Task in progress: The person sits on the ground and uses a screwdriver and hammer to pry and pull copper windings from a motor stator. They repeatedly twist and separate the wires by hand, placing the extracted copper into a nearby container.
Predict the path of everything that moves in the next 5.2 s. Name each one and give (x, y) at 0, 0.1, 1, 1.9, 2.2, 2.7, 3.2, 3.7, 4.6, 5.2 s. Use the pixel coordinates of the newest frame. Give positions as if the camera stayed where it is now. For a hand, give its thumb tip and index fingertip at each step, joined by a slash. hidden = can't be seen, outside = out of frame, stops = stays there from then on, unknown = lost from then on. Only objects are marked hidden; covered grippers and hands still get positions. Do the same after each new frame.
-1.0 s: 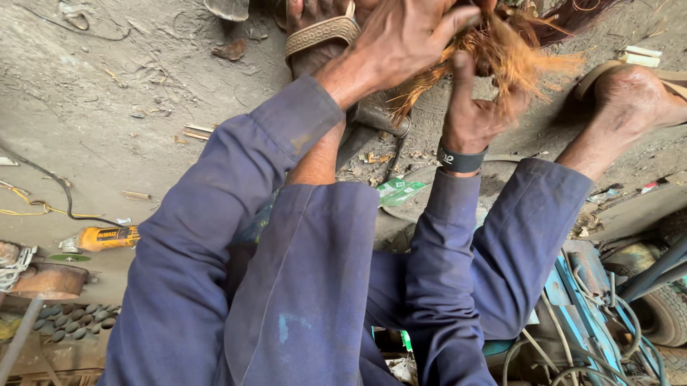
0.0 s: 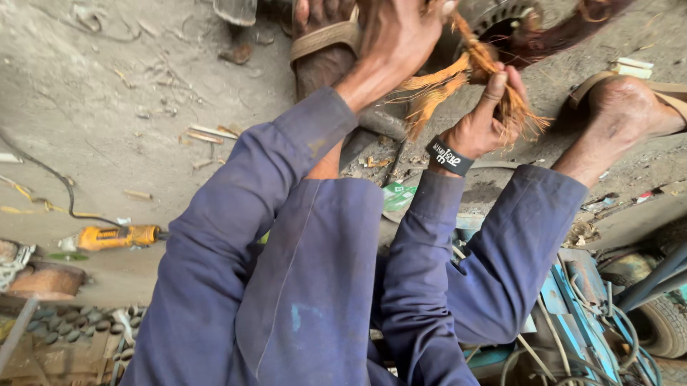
frayed bright copper wire bundle: (488, 64) (475, 64) (465, 62) (464, 65) (466, 57) (467, 65) (474, 55) (475, 52) (469, 33) (467, 41)
left hand: (438, 0)/(430, 6) (437, 2)/outside outside (417, 39)/(424, 32) (427, 12)/outside (413, 28)/(438, 23) (444, 15)/(441, 5) (445, 22)/(439, 12) (446, 18)/(436, 5) (442, 20)/outside
right hand: (495, 79)/(506, 71) (486, 75)/(499, 67) (456, 72)/(467, 64) (478, 74)/(500, 63) (449, 78)/(494, 61) (467, 61)/(497, 61) (459, 75)/(494, 69) (487, 68)/(481, 49) (509, 56)/(506, 28) (462, 48)/(478, 43)

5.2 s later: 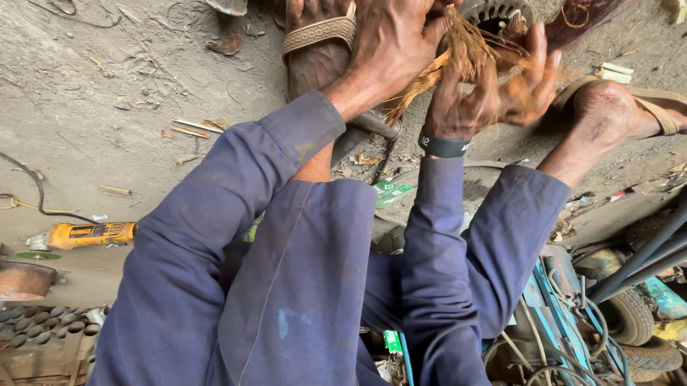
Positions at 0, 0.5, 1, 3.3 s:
frayed bright copper wire bundle: (466, 43) (472, 53) (471, 56) (518, 35)
left hand: (443, 20)/outside (450, 28)/(449, 10) (454, 60)/(453, 3) unknown
right hand: (460, 49)/(476, 45) (452, 70)/(462, 60) (444, 96)/(459, 67) (553, 34)/(563, 17)

